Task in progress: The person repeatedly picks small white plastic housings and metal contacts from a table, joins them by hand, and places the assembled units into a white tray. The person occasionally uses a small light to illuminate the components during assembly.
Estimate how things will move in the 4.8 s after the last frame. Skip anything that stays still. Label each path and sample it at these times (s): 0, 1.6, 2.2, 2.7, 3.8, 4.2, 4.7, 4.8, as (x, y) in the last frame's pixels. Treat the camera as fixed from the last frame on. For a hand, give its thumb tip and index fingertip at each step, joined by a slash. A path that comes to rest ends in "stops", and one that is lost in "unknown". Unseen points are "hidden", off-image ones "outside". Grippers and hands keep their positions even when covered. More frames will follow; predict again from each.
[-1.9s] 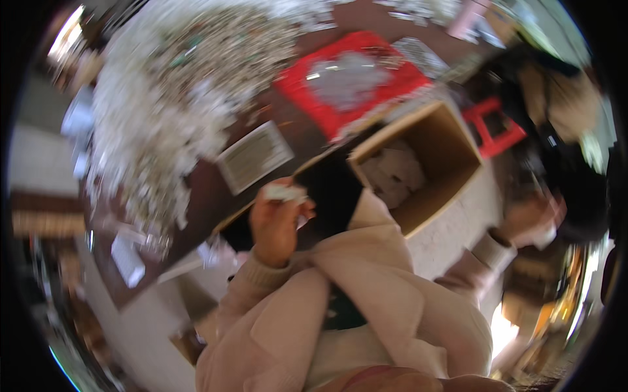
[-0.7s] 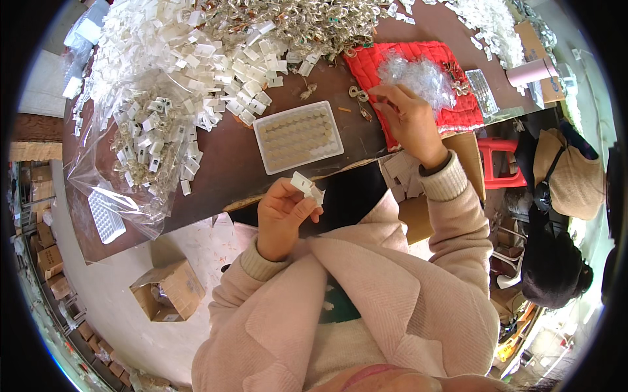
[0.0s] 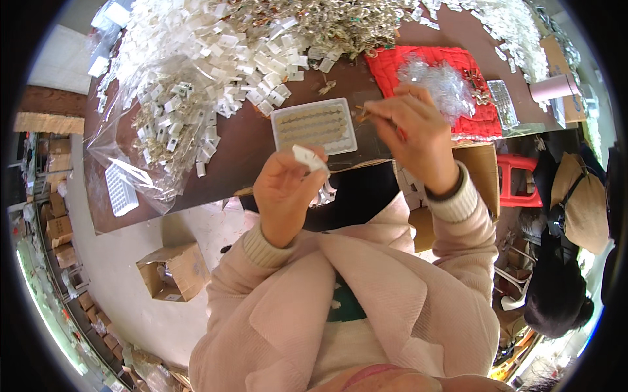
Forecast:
white hinged plastic housing: (310, 160) (305, 176) (312, 186) (306, 177) (311, 161) (299, 169) stops
metal keychain clasp with contact: (361, 115) hidden (331, 193) (323, 187) (318, 175) (313, 182) (332, 192) (334, 192)
left hand: (318, 173)/(309, 163) (317, 182)/(311, 173) (324, 198)/(313, 180) (317, 196)/(302, 188) (308, 184)/(309, 169) (309, 189)/(295, 179) stops
right hand: (381, 117)/(376, 108) (346, 189)/(348, 175) (343, 195)/(344, 189) (335, 202)/(332, 187) (333, 191)/(329, 180) (327, 199)/(325, 180) (325, 194)/(325, 175) (327, 194)/(331, 175)

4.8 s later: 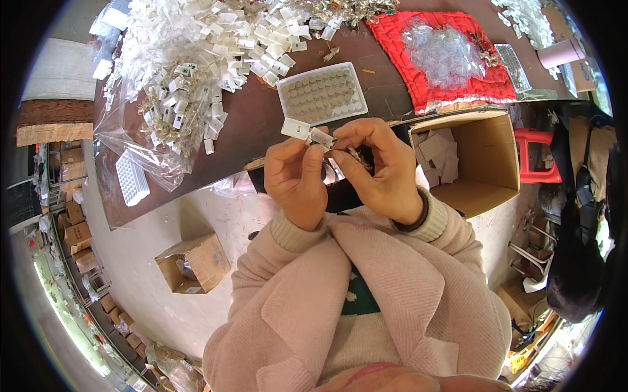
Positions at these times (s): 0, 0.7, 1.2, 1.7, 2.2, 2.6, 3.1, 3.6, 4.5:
white hinged plastic housing: (307, 133) (280, 134) (297, 136) (297, 134) (303, 128) (303, 130) (294, 132) (306, 134) (319, 148)
metal keychain clasp with contact: (345, 152) (313, 158) (321, 171) (317, 172) (322, 172) (321, 177) (315, 172) (314, 184) (317, 189)
left hand: (314, 152)/(301, 144) (286, 152)/(279, 141) (296, 153)/(290, 144) (292, 150)/(290, 141) (301, 147)/(299, 137) (297, 149)/(297, 139) (290, 148)/(289, 139) (294, 148)/(298, 140) (299, 148)/(313, 142)
right hand: (339, 155)/(340, 133) (326, 159)/(323, 140) (328, 151)/(319, 136) (333, 116)/(330, 107) (324, 145)/(313, 134) (322, 143)/(309, 134) (328, 120)/(317, 112) (321, 144)/(313, 136) (328, 145)/(326, 136)

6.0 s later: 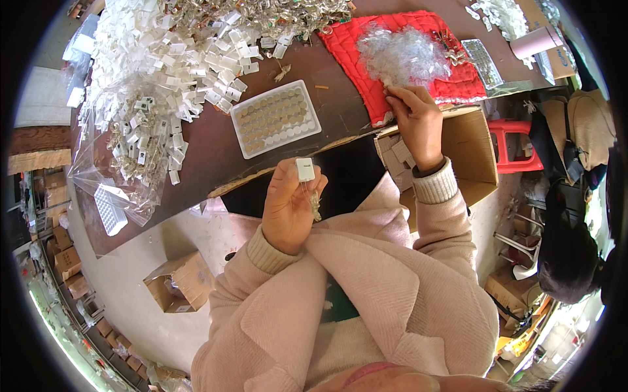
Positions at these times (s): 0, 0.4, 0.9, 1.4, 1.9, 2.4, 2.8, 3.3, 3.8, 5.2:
white hinged plastic housing: (305, 170) (305, 169) (301, 171) (304, 169) (308, 167) (311, 171) (303, 181) (302, 187) (295, 184) (260, 184)
metal keychain clasp with contact: (315, 205) (314, 202) (312, 205) (314, 202) (317, 201) (320, 204) (315, 209) (308, 216) (301, 211) hidden
left hand: (289, 166)/(297, 170) (288, 166)/(298, 164) (285, 172)/(294, 163) (288, 171)/(296, 160) (291, 169)/(298, 160) (295, 175)/(298, 160) (290, 182)/(288, 168) (291, 190)/(287, 176) (291, 191)/(283, 177) (281, 180)/(279, 164)
right hand: (393, 97)/(393, 87) (395, 102)/(392, 99) (381, 93)/(388, 90) (392, 91)/(389, 84) (395, 88)/(389, 79) (341, 143)/(340, 126) (316, 171)/(314, 162) (316, 179)/(307, 173) (311, 177)/(306, 172) (297, 178)/(294, 167)

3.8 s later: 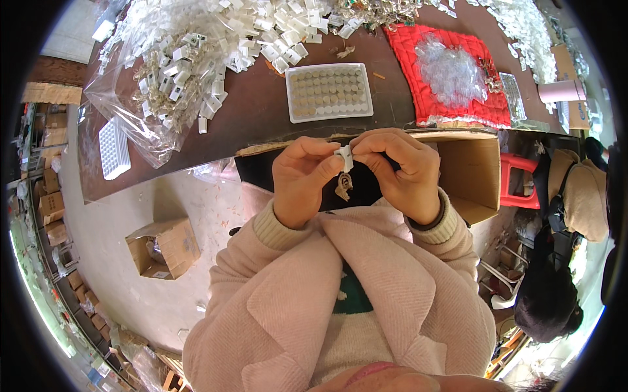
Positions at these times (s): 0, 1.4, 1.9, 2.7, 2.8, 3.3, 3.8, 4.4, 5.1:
white hinged plastic housing: (344, 158) (307, 149) hidden hidden hidden hidden hidden hidden hidden
double-ring metal clasp with contact: hidden (372, 176) (364, 178) (348, 180) (370, 181) (352, 148) (338, 156) hidden hidden
white hinged plastic housing: hidden hidden hidden (327, 123) (333, 131) (326, 134) (315, 143) (293, 122) (347, 99)
left hand: (338, 163)/(333, 148) (331, 149)/(332, 134) (279, 84)/(280, 71) (311, 119)/(312, 91) (318, 128)/(320, 101) (324, 155)/(322, 134) (325, 163)/(312, 145) (294, 146)/(285, 139) (331, 116)/(329, 101)
right hand: (361, 154)/(361, 148) (350, 151)/(349, 140) (358, 137)/(357, 128) (359, 191)/(358, 180) (373, 184)/(372, 172) (365, 151)/(364, 139) (347, 159)/(344, 147) (335, 161)/(333, 144) (354, 151)/(363, 140)

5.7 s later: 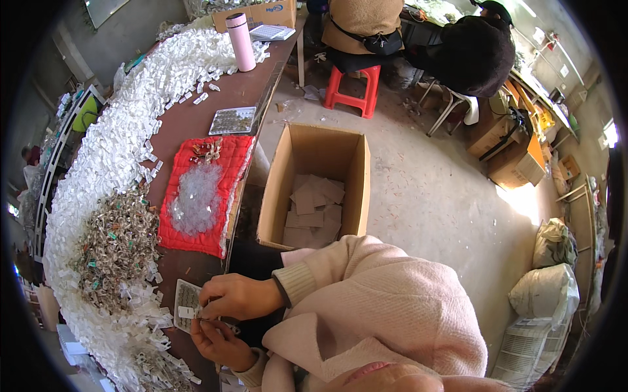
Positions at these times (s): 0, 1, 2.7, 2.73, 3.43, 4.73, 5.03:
double-ring metal clasp with contact: hidden (227, 330) (234, 339) (233, 337) (228, 331) (232, 348) (232, 346)
white hinged plastic housing: (188, 313) (201, 325) (206, 335) (207, 334) (202, 328) (205, 340) (204, 337)
left hand: (198, 323)/(193, 314) (214, 331)/(207, 332) (214, 343)/(209, 339) (214, 341)/(210, 338) (211, 338)/(207, 332) (212, 350)/(207, 345) (210, 347)/(206, 341)
right hand: (217, 319)/(209, 314) (222, 325)/(206, 315) (205, 291)/(196, 292) (203, 289)/(194, 291) (205, 302)/(195, 303) (209, 315)/(198, 321) (207, 317)/(197, 319)

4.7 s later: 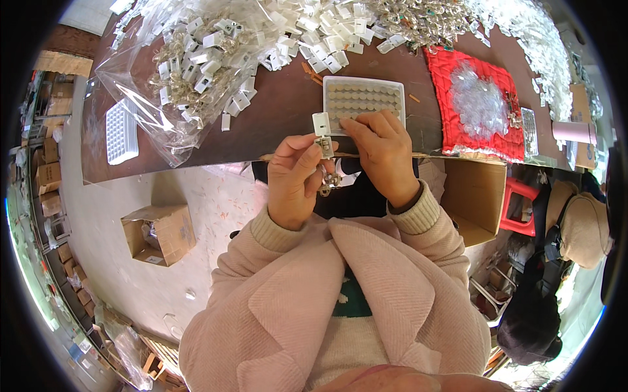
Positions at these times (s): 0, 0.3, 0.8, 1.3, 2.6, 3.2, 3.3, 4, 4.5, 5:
double-ring metal clasp with contact: (330, 182) (332, 182) (341, 183) (350, 191) (374, 202) (379, 203) (377, 202) (360, 196) (324, 180) (322, 173)
white hinged plastic housing: (323, 134) (328, 133) (340, 134) (349, 140) (371, 162) (381, 166) (381, 168) (372, 173) (307, 145) (306, 152)
white hinged plastic housing: hidden hidden hidden hidden hidden hidden hidden hidden (337, 63) (342, 80)
left hand: (308, 148)/(314, 138) (315, 146)/(319, 134) (326, 148)/(330, 139) (331, 150)/(340, 142) (358, 155)/(368, 153) (366, 162)/(374, 151) (367, 165)/(373, 152) (360, 173)/(362, 157) (290, 135)/(306, 126) (304, 128)/(316, 125)
right hand: (357, 132)/(348, 119) (356, 130)/(352, 118) (354, 148)/(353, 140) (361, 148)/(364, 128) (446, 141)/(452, 129) (431, 154)/(427, 146) (409, 166)/(409, 155) (387, 174)/(391, 167) (340, 68)/(345, 57) (369, 74)/(356, 70)

